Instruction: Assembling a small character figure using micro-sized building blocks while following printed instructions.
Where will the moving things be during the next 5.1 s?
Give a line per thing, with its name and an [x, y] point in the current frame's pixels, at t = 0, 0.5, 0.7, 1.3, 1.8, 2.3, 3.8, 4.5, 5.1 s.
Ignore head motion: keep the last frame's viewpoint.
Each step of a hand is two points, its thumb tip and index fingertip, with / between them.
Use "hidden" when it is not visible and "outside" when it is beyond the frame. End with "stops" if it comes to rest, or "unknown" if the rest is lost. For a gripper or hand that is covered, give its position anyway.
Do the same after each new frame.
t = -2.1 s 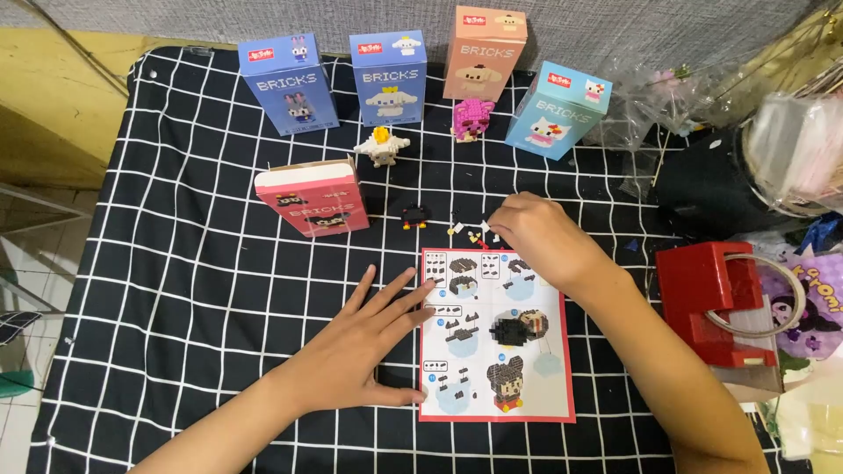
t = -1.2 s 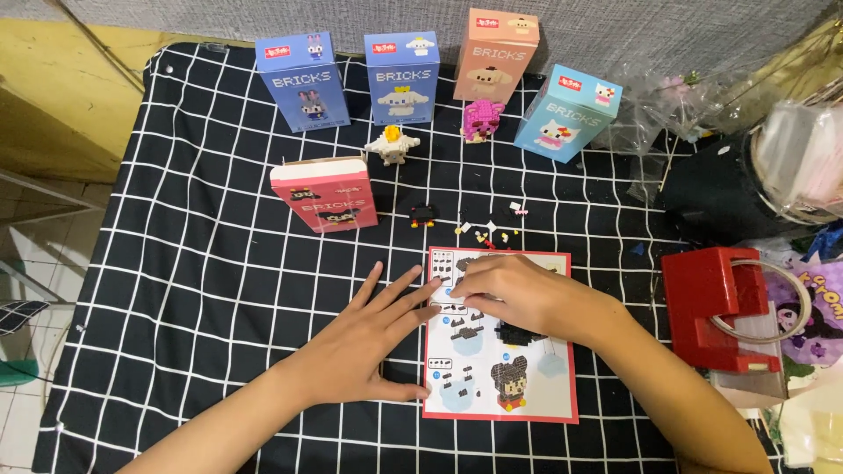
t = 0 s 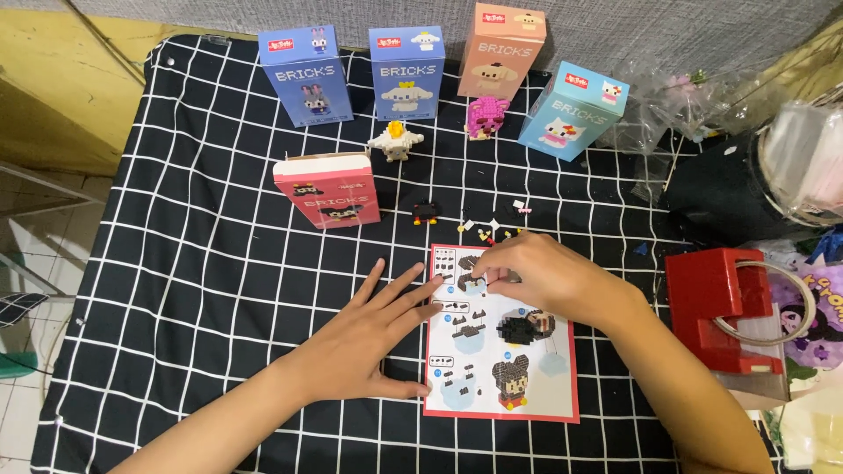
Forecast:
left hand: [431, 396]/[443, 311] [439, 396]/[457, 304] [446, 394]/[462, 305] [443, 390]/[458, 301] [433, 392]/[444, 297] [431, 391]/[437, 305] stops
right hand: [486, 283]/[516, 281] [491, 227]/[479, 225] [486, 228]/[476, 226] [490, 284]/[487, 290] [495, 291]/[475, 291] [466, 318]/[487, 342] [506, 223]/[500, 223] [473, 220]/[464, 224] [471, 258]/[464, 261]

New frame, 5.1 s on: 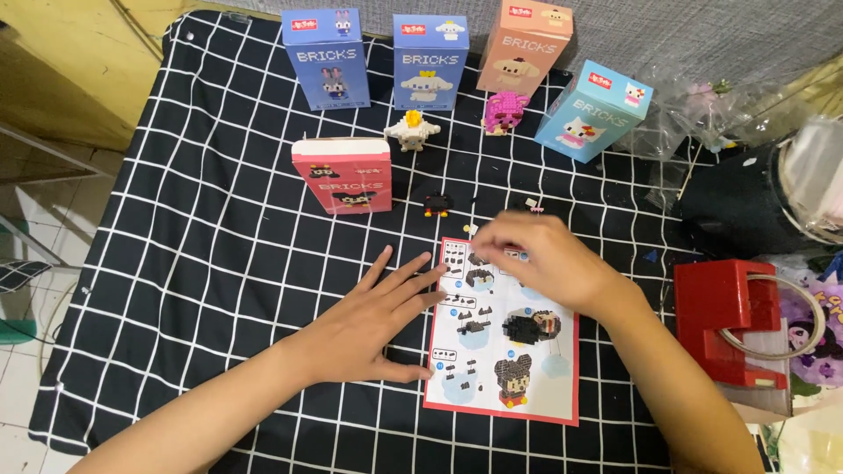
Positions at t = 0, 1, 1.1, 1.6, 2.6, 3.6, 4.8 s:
left hand: [432, 383]/[440, 301] [432, 385]/[445, 306] [431, 381]/[446, 310] [441, 371]/[466, 332] [433, 407]/[429, 370] [436, 402]/[442, 365] [433, 404]/[442, 362]
right hand: [482, 253]/[474, 255] [480, 309]/[469, 319] [507, 285]/[489, 292] [607, 276]/[580, 256] [542, 240]/[529, 227] [553, 223]/[544, 211] [553, 208]/[543, 214]

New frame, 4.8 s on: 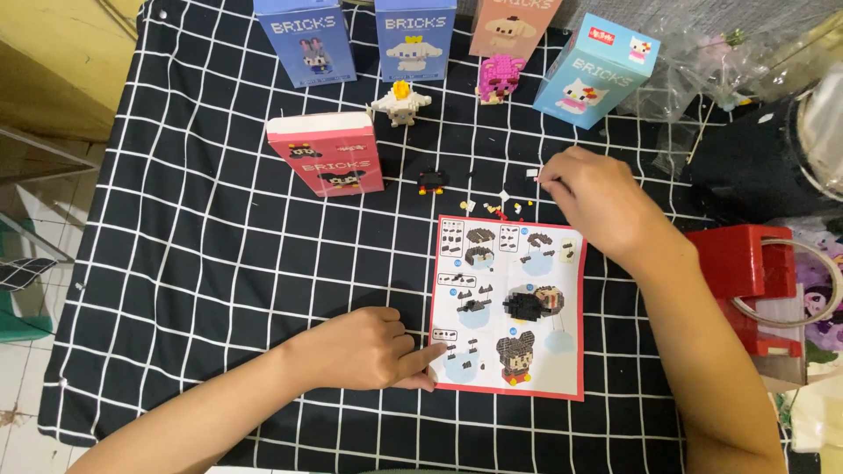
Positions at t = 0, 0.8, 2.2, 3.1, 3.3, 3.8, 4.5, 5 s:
left hand: [432, 387]/[440, 345] [432, 384]/[440, 345] [439, 392]/[439, 349] [439, 388]/[430, 354] [436, 391]/[436, 348] [409, 387]/[447, 356] [427, 389]/[448, 354] [415, 392]/[447, 354]
right hand: [551, 181]/[542, 187] [524, 180]/[514, 171] [494, 298]/[479, 294] [512, 279]/[504, 288] [541, 303]/[526, 273] [547, 348]/[540, 288] [538, 334]/[536, 289] [537, 335]/[535, 290]

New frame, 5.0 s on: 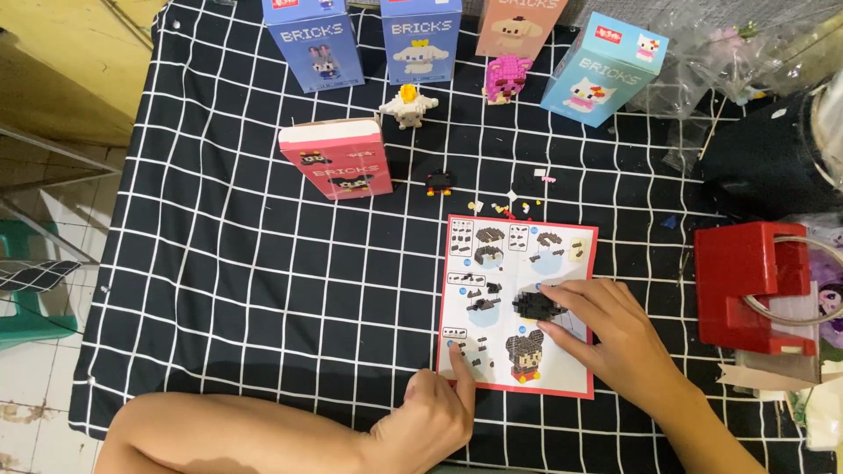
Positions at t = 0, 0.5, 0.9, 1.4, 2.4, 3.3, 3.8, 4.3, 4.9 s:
tiny black brick: hidden hidden hidden [574, 170] hidden hidden hidden hidden [580, 229]
left hand: [426, 388]/[457, 352] [435, 389]/[460, 352] [438, 386]/[460, 352] [443, 385]/[459, 351] [450, 393]/[462, 368] [447, 387]/[465, 367] [445, 387]/[464, 366] [437, 393]/[463, 366] [432, 400]/[463, 367]
right hand: [545, 333]/[543, 288] [573, 255]/[549, 227] [560, 215]/[545, 201] [584, 174]/[580, 173] [561, 243]/[565, 252] [553, 200]/[549, 201] [520, 173]/[520, 178] [511, 197]/[516, 202] [471, 351]/[485, 360]

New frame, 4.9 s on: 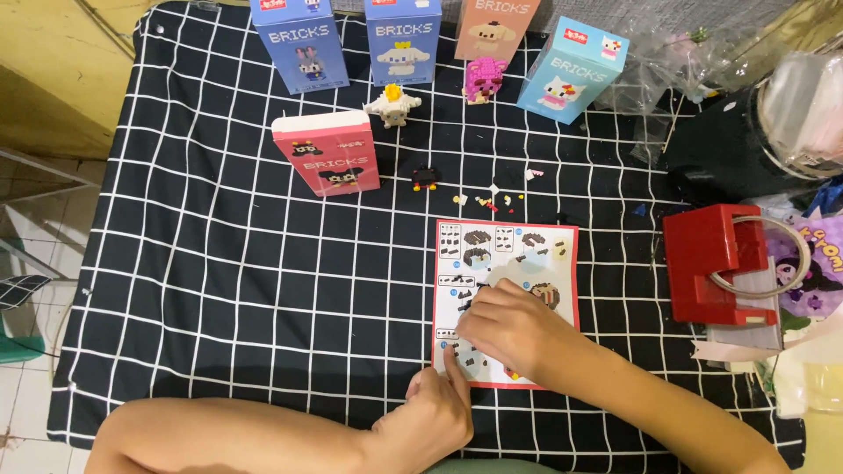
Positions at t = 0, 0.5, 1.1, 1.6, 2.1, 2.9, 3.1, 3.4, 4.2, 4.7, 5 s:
black and cream brick figure head: [522, 295] [522, 295] [529, 300] [532, 291] [522, 259] [514, 262] [514, 264] [514, 266] [483, 231] [477, 220] [481, 219]
left hand: [426, 387]/[454, 354] [428, 380]/[452, 354] [445, 370]/[458, 351] [453, 357]/[453, 334] [509, 286]/[513, 221] [514, 294]/[526, 229] [509, 293]/[521, 235] [505, 301]/[518, 239] [487, 260]/[503, 189] [487, 248]/[495, 190] [488, 252]/[498, 188]
right hand: [462, 334]/[476, 342] [542, 340]/[528, 279] [524, 327]/[520, 290] [531, 319]/[528, 272] [521, 285]/[525, 240] [528, 279]/[528, 233] [531, 279]/[531, 239] [533, 292]/[547, 255] [522, 263]/[512, 252] [494, 281]/[499, 289] [487, 287]/[491, 290]

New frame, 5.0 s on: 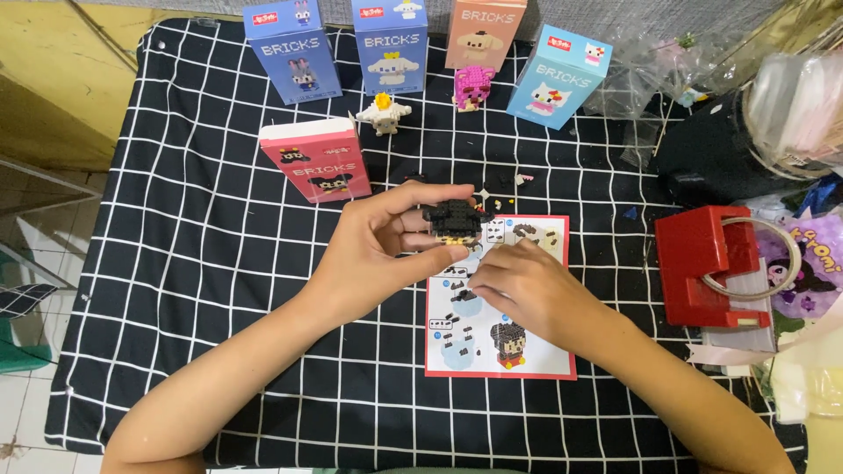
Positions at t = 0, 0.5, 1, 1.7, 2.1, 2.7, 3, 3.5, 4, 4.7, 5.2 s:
black and cream brick figure head: [456, 220] [453, 219] [451, 218] [459, 232] [480, 265] [481, 274] [482, 279] stops
tiny black brick: hidden hidden hidden [488, 317] [529, 263] [516, 272] stops
left hand: [464, 252]/[474, 190] [462, 251]/[471, 186] [462, 247]/[470, 186] [466, 263]/[480, 203] [486, 297]/[503, 241] [487, 305]/[506, 247] [486, 307]/[509, 252] [487, 310]/[508, 256] [487, 309]/[506, 251] [496, 311]/[509, 260] [498, 312]/[504, 259]
right hand: [475, 291]/[479, 294] [476, 297]/[474, 298] [468, 304]/[471, 305] [488, 328]/[489, 323] [541, 274]/[536, 266] [522, 282]/[525, 262] [518, 283]/[512, 256] [517, 282]/[511, 274] [518, 283]/[515, 275] [522, 282]/[520, 277] [521, 286]/[520, 281]

